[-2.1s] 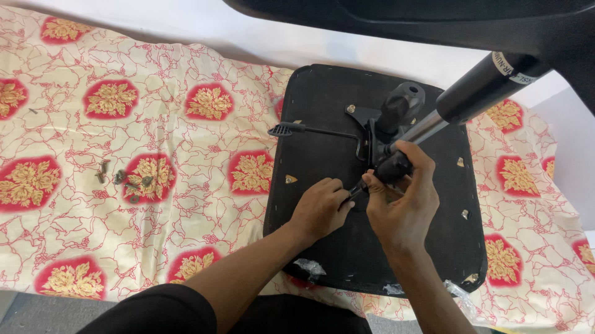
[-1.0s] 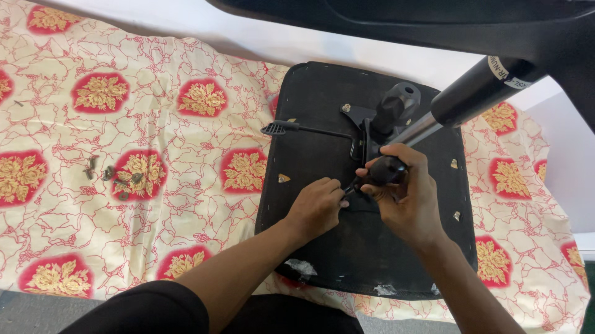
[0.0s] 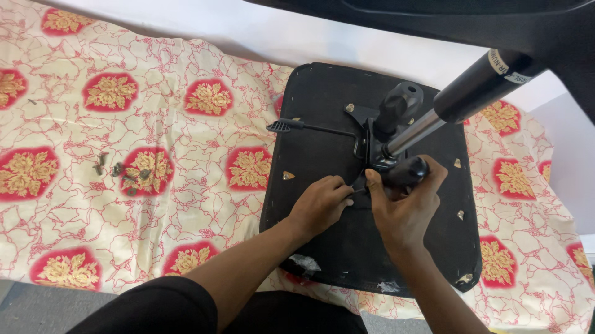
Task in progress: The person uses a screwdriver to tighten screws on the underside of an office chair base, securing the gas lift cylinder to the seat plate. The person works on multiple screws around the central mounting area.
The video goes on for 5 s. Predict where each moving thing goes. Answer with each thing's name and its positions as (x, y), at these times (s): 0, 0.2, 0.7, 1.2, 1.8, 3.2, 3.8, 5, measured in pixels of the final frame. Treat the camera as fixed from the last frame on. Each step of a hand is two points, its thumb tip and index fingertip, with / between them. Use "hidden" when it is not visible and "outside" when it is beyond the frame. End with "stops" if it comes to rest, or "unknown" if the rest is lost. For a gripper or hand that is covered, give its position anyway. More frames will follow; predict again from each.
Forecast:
black-handled screwdriver: (400, 174) (390, 170) (384, 164) (372, 161) (390, 167) (384, 168) (388, 163) (513, 193)
black five-legged chair base: (525, 24) (525, 24) (525, 24) (525, 24) (525, 24) (525, 24) (525, 24) outside
right hand: (371, 168)/(413, 158) (362, 179)/(393, 159) (380, 175)/(382, 137) (362, 169)/(365, 149) (367, 165)/(395, 151) (367, 171)/(388, 150) (372, 167)/(396, 149) (533, 159)/(552, 151)

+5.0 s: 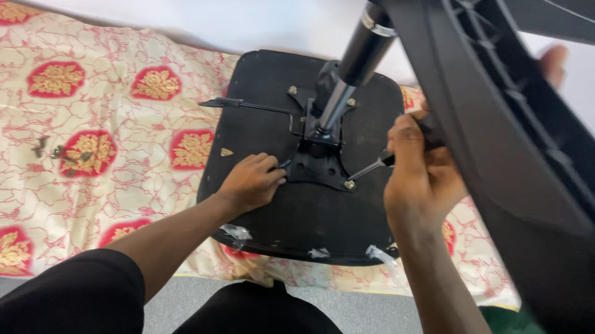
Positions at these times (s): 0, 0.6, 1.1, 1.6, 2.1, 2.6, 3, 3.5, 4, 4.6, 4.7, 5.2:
black-handled screwdriver: (390, 158) (414, 153) (408, 156) (373, 163) (339, 170) (414, 164) (421, 160) (410, 161) (409, 162) (408, 154) stops
black five-legged chair base: (483, 102) (478, 48) (503, 1) (514, 0) (401, 36) (506, 9) stops
left hand: (281, 182)/(282, 177) (281, 182)/(286, 167) (283, 186)/(290, 167) (277, 190)/(287, 171) (317, 193)/(312, 177) (343, 208)/(340, 191) (362, 190)/(359, 184) (364, 192)/(356, 189) (366, 195)/(358, 190) (364, 195)/(356, 194) stops
right hand: (404, 125)/(415, 115) (398, 144)/(405, 127) (395, 148)/(409, 131) (362, 156)/(468, 93) (333, 185)/(358, 123) (403, 164)/(439, 138) (405, 161)/(440, 136) (392, 162)/(417, 133) (389, 166)/(410, 134) (392, 166)/(408, 128) (387, 163)/(408, 131) (403, 153)/(406, 124)

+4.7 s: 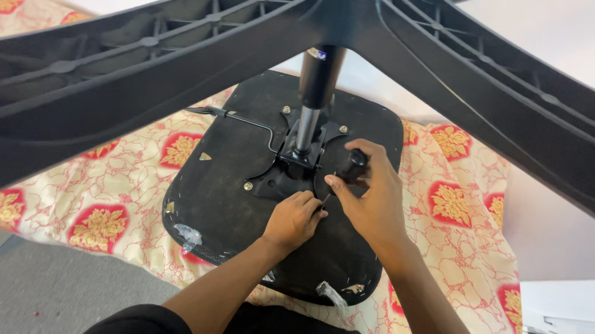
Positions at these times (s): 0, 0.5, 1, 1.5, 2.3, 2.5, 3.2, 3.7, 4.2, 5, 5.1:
right hand: (327, 177)/(350, 147) (344, 169)/(350, 140) (333, 177)/(350, 151) (331, 187)/(338, 149) (323, 172)/(356, 148) (331, 178)/(353, 141) (341, 173)/(356, 139) (328, 176)/(350, 149) (329, 184)/(356, 144) (323, 178)/(360, 138) (330, 174)/(362, 136)

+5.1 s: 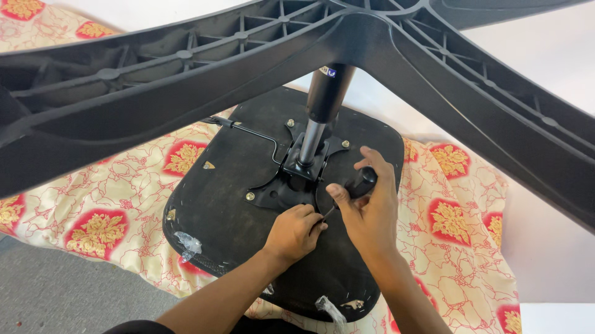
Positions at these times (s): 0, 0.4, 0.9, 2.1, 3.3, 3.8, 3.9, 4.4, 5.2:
black-handled screwdriver: (356, 186) (347, 181) (342, 176) (349, 183) (348, 180) (346, 178) (342, 178) (347, 178) (342, 181)
right hand: (332, 186)/(366, 150) (344, 183)/(359, 155) (334, 186)/(354, 154) (329, 187)/(363, 155) (328, 187)/(363, 155) (325, 186)/(359, 155) (326, 187)/(353, 153) (327, 182)/(364, 155) (337, 188)/(354, 157)

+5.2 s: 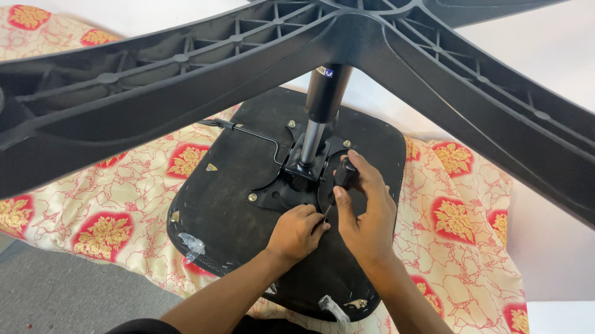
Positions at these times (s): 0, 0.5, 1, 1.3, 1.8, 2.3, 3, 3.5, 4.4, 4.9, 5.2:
black-handled screwdriver: (342, 180) (350, 180) (343, 183) (343, 180) (344, 184) (353, 191) (343, 183) (351, 183) (352, 188) (347, 187) (353, 185)
right hand: (338, 187)/(354, 156) (335, 187)/(363, 156) (326, 191)/(351, 161) (334, 193)/(352, 158) (329, 188)/(349, 156) (334, 190)/(369, 164) (335, 191)/(358, 159) (337, 192)/(363, 159) (337, 189)/(364, 163) (338, 194)/(360, 164) (344, 192)/(368, 163)

